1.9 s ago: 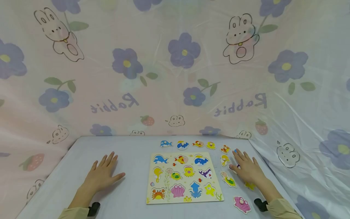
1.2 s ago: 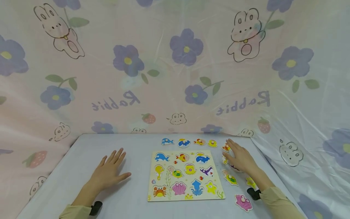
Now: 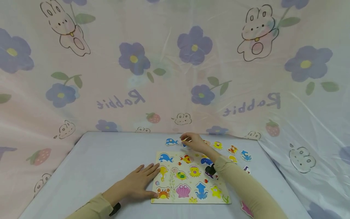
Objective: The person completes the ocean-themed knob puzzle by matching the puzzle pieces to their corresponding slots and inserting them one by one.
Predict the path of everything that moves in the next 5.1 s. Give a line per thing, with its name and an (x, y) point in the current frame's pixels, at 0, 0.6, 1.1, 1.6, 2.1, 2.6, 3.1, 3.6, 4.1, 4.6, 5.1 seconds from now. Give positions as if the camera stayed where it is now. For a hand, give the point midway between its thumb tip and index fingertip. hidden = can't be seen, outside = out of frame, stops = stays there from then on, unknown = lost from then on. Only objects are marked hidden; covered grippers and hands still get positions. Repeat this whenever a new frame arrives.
light blue shark puzzle piece: (172, 142) (170, 142) (169, 142) (169, 141) (167, 154) (164, 158) stops
right hand: (183, 141) (171, 142) (171, 142) (171, 141) (168, 153) (164, 158) (165, 158) (170, 148) (190, 135) (205, 139) (205, 143)

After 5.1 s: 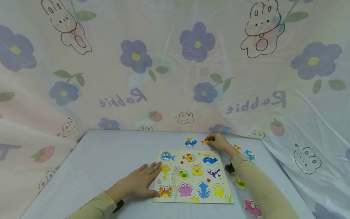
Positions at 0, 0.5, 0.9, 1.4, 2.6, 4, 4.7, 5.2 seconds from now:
red and yellow fish puzzle piece: (207, 142) (206, 142) (199, 149) (191, 157) (188, 158) stops
right hand: (208, 142) (208, 141) (200, 148) (193, 156) (189, 159) (198, 142) (191, 143) (193, 142)

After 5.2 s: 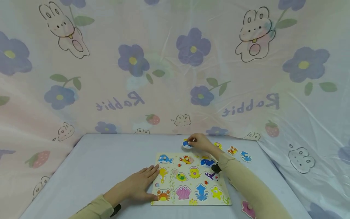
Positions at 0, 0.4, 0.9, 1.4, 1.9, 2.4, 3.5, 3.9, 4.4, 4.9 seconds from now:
dark blue whale puzzle piece: (188, 144) (197, 151) (206, 162) stops
yellow seahorse puzzle piece: (232, 162) (232, 162) (232, 162) (232, 162) (232, 162) (232, 162) (230, 161) (214, 159) (182, 169) (167, 175)
right hand: (190, 144) (200, 151) (207, 161) (208, 162) (210, 159) (227, 155) (231, 161) (213, 158) (181, 167) (167, 174)

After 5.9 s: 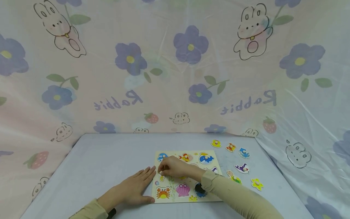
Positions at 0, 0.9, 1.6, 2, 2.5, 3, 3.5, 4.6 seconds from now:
green turtle puzzle piece: (235, 178) (235, 178) (235, 178) (235, 179) (232, 176) (212, 172) (195, 174) (179, 174)
right hand: (161, 174) (207, 151) (235, 178) (236, 181) (233, 176) (214, 172) (195, 174) (179, 175)

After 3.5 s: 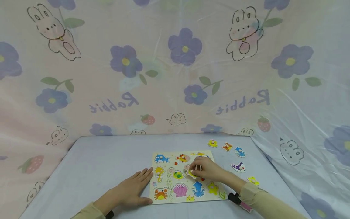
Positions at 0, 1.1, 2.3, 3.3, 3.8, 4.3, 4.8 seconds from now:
green turtle puzzle piece: (191, 173) (176, 174) stops
right hand: (192, 174) (176, 175) (179, 172) (220, 148) (219, 143) (216, 142) (214, 143)

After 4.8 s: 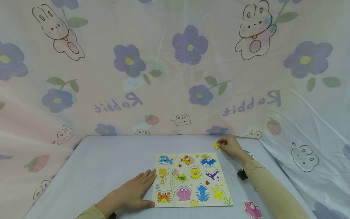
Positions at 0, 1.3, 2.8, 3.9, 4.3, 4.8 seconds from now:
round yellow sea creature puzzle piece: (218, 146) (215, 153) (195, 173) stops
right hand: (220, 145) (216, 152) (195, 175) (201, 166) (223, 162) (246, 170)

